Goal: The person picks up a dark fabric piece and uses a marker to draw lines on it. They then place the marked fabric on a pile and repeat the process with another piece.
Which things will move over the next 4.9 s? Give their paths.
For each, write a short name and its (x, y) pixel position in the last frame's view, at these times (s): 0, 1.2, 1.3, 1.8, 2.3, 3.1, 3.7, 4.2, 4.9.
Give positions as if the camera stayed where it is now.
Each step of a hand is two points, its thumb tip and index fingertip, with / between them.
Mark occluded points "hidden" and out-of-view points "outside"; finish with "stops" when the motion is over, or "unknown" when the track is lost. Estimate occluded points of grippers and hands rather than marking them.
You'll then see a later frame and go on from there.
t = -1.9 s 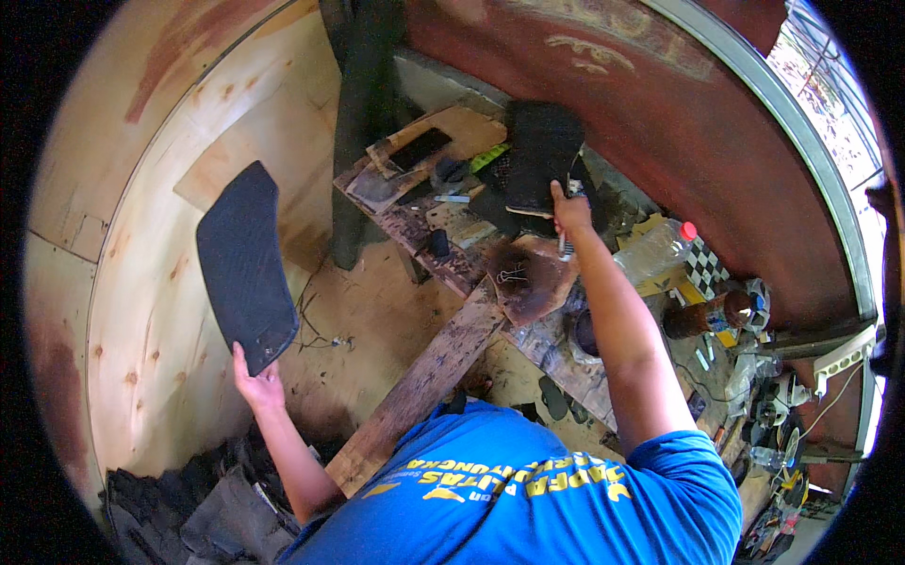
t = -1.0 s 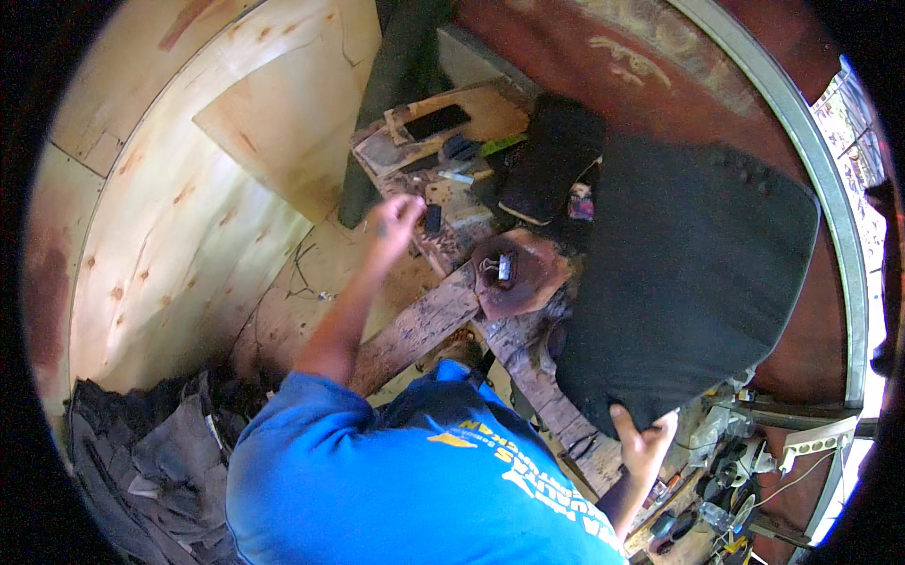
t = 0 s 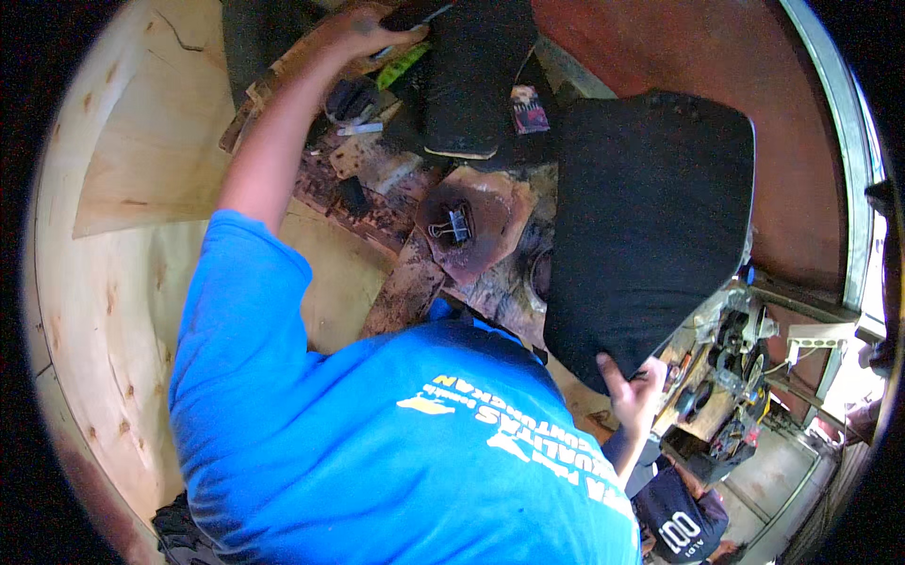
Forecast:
dark fabric-covered pad: (648, 226) (638, 237) (641, 248) (689, 435) (604, 539) outside outside outside (578, 558)
light tapered wooden board: (308, 59) (259, 8) outside (705, 462) (629, 562) (623, 523) (625, 523) (630, 524) (618, 558)
marker-like pen tool: hidden hidden hidden (634, 495) (559, 558) hidden hidden hidden (540, 564)
black smartphone: (414, 13) (477, 59) (477, 59) hidden hidden hidden hidden hidden hidden
left hand: (412, 43)/(378, 37) (210, 41)/(206, 51) (167, 43)/(174, 47) (569, 368)/(559, 374) (592, 519)/(590, 515) (612, 488)/(605, 488) (616, 488)/(610, 489) (620, 489)/(614, 489) (594, 534)/(583, 529)
right hand: (603, 365)/(619, 357) (598, 367)/(611, 365) (598, 375)/(609, 373) (617, 487)/(631, 467) (560, 548)/(565, 540) outside outside outside (552, 560)/(551, 557)

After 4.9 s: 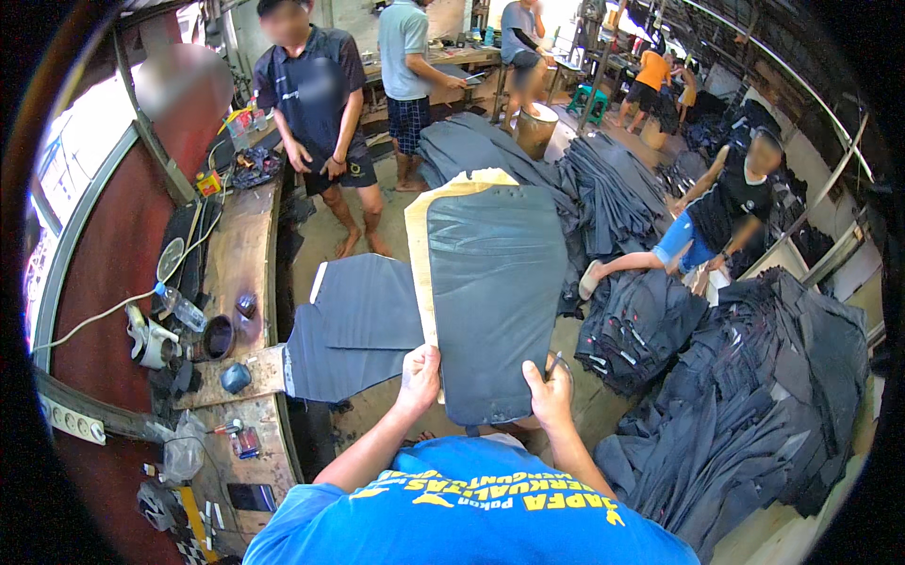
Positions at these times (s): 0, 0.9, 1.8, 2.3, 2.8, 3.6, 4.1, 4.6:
dark fabric-covered pad: (495, 297) (642, 341) (634, 358) (631, 376) (601, 380) (599, 387) (597, 395) (599, 388)
marker-like pen tool: (552, 367) (677, 413) (675, 424) (674, 429) (744, 454) (776, 496) (784, 526) (743, 503)
left hand: (433, 346)/(445, 363) (614, 422)/(612, 403) (611, 415)/(616, 413) (610, 400)/(605, 391) (584, 398)/(572, 384) (580, 406)/(573, 393) stops
right hand: (527, 365)/(527, 354) (668, 401)/(671, 380) (673, 404)/(677, 381) (670, 423)/(658, 411) (745, 445)/(744, 461) (773, 521)/(772, 518) (766, 552)/(771, 545) (676, 454)/(659, 441)

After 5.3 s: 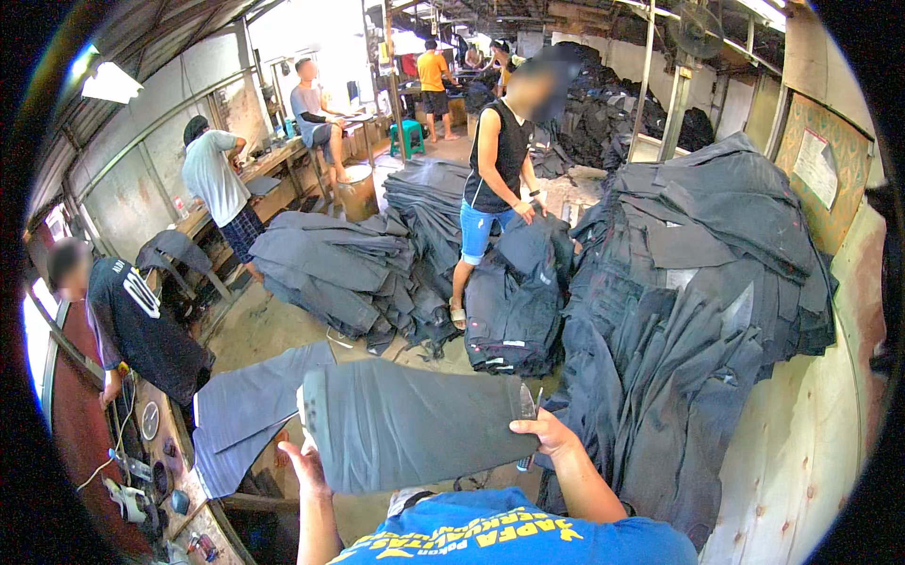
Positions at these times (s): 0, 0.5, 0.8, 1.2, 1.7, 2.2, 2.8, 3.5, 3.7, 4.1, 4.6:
dark fabric-covered pad: (417, 424) (421, 442) (420, 444) (420, 443) (425, 430) (417, 412) (417, 415) (415, 424) (409, 426) (400, 447) (379, 457)
left hand: (279, 442)/(321, 416) (334, 445)/(344, 438) (342, 454)/(345, 440) (325, 436)/(343, 430) (329, 436)/(350, 429) (342, 434)/(346, 425) (340, 435)/(350, 433) (314, 415)/(332, 419) (313, 420)/(331, 428) (307, 440)/(325, 443) (287, 435)/(308, 442)
right hand: (513, 425)/(499, 409) (508, 431)/(497, 422) (515, 400)/(494, 418) (517, 394)/(496, 413) (530, 377)/(503, 397) (540, 362)/(510, 371) (547, 372)/(515, 375) (540, 382)/(515, 387) (544, 383)/(517, 386) (518, 381)/(486, 397) (504, 408)/(473, 422)

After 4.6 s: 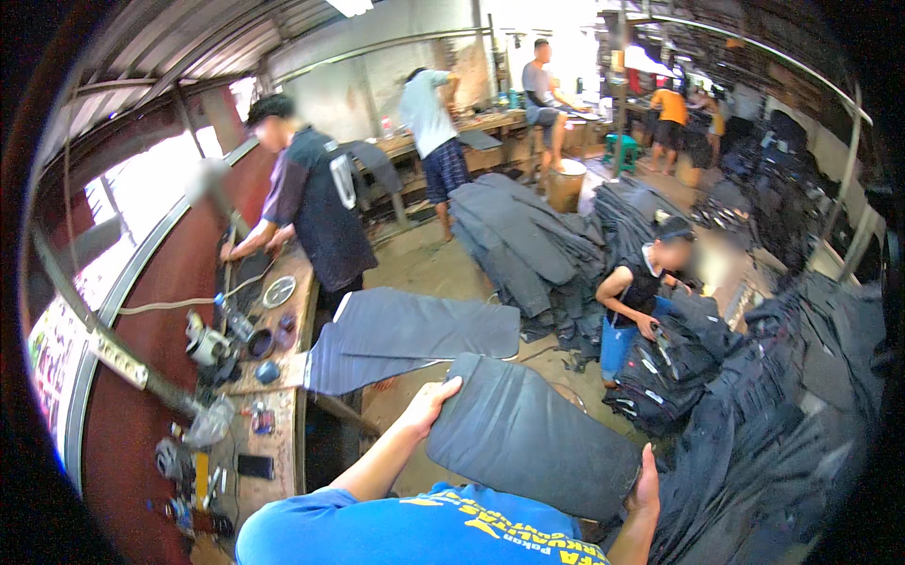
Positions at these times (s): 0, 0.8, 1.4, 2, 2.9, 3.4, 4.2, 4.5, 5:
dark fabric-covered pad: (530, 438) (498, 517) outside outside outside outside outside outside outside
left hand: (459, 379)/(469, 393) (469, 433)/(474, 447) (543, 525)/(540, 531) (557, 542)/(551, 543) outside unknown
right hand: (654, 445)/(621, 445) outside outside outside unknown

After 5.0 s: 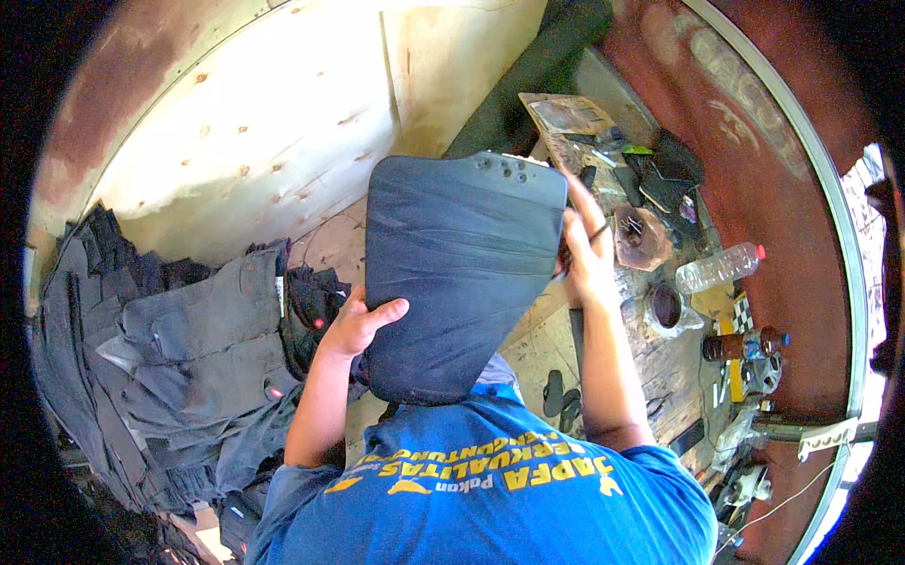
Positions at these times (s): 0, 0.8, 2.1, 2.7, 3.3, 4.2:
dark fabric-covered pad: (455, 268) (467, 269) (439, 306) (422, 296) (449, 378) (449, 378)
marker-like pen tool: (595, 236) (608, 175) (533, 341) (521, 327) (538, 326) (559, 176)
left hand: (406, 306)/(410, 281) (423, 291)/(429, 264) (369, 323)/(376, 330) (339, 313)/(349, 321) (322, 345)/(344, 331) (388, 265)/(406, 254)
right hand: (565, 220)/(563, 183) (557, 189)/(555, 159) (532, 294)/(533, 288) (509, 290)/(513, 282) (546, 297)/(540, 301) (536, 211)/(523, 199)

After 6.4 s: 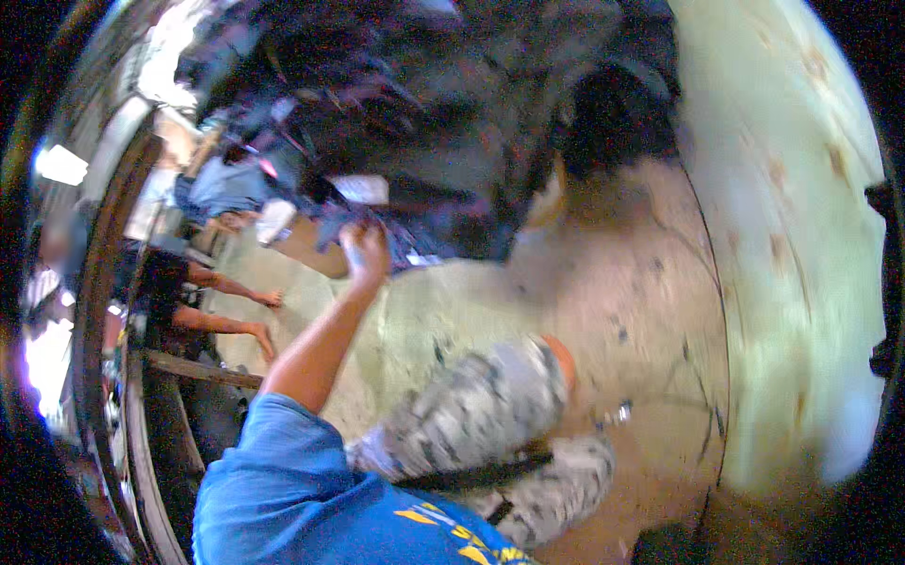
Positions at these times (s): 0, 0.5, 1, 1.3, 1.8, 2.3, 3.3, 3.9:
dark fabric-covered pad: (123, 280) (123, 280) (123, 280) (123, 280) (124, 277) (135, 292) (138, 314) (138, 320)
marker-like pen tool: hidden hidden hidden (682, 183) (139, 76) (153, 118) stops
left hand: (372, 227)/(363, 223) (418, 344)/(420, 354) (326, 435)/(338, 424) (192, 515)/(204, 510) (95, 399)/(104, 423) (96, 389)/(99, 409) (98, 409)/(121, 422) (106, 436)/(132, 444)

